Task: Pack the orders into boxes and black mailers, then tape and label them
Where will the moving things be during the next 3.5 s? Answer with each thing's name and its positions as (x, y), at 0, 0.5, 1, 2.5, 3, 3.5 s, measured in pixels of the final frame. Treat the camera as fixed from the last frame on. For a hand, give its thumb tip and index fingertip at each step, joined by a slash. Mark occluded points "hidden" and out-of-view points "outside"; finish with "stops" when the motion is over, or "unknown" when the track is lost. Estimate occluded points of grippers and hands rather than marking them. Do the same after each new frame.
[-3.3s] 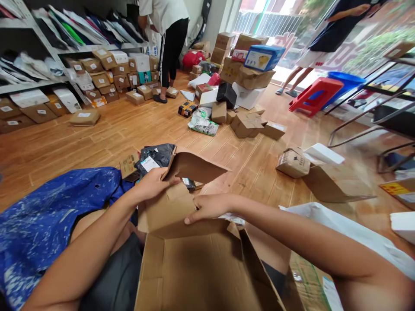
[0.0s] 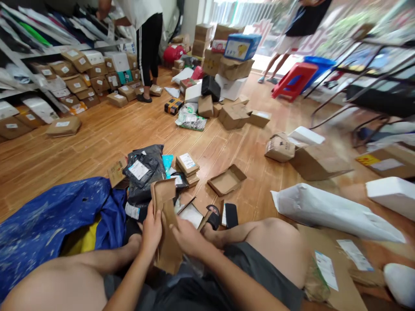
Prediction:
flat brown cardboard piece: (166, 225) (164, 188) (156, 202) (160, 231) (169, 259) (152, 246)
right hand: (169, 228)/(163, 216) (178, 207)/(174, 200) (163, 219)/(164, 202) (170, 218)/(176, 232) (170, 242)/(173, 238) (162, 254)/(166, 222)

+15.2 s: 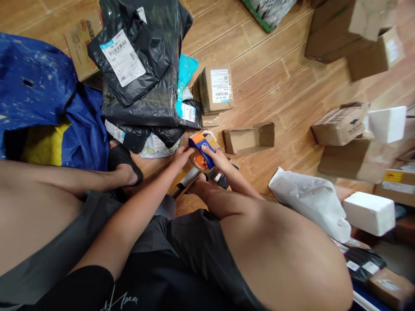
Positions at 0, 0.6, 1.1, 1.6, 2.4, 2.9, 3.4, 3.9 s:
long brown cardboard box: (189, 171) (191, 168) (189, 169) (190, 167) (192, 164) stops
blue and orange tape dispenser: (203, 150) (201, 146) (202, 147) (198, 152) (209, 170) (207, 174) (209, 175) (210, 171)
right hand: (202, 147)/(203, 155) (201, 142)/(202, 152) (206, 143)/(207, 157) (197, 147)/(200, 157) (209, 169)/(212, 175) (208, 173)/(212, 181) (210, 174)/(214, 180) (212, 171)/(213, 177)

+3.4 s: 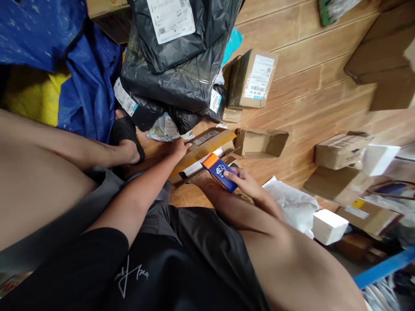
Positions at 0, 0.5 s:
left hand: (192, 142)/(189, 142) (202, 168)/(195, 143)

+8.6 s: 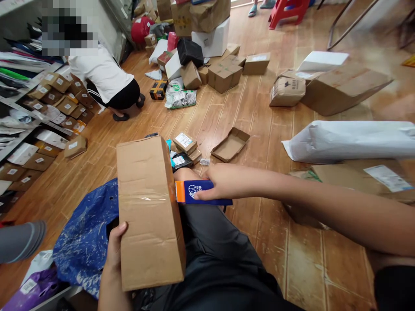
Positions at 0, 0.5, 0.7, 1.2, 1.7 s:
long brown cardboard box: (150, 212) (171, 219) (182, 207) (177, 212) (201, 254)
blue and orange tape dispenser: (201, 192) (205, 159) (193, 175) (187, 176) (179, 179)
left hand: (130, 224)/(141, 215) (141, 248)/(138, 217) (121, 208)/(107, 189) (126, 155)/(137, 158) (151, 249)/(157, 234)
right hand: (193, 198)/(211, 194) (193, 164)/(207, 167) (189, 176)/(195, 179) (183, 176)/(186, 174) (179, 192)/(180, 185)

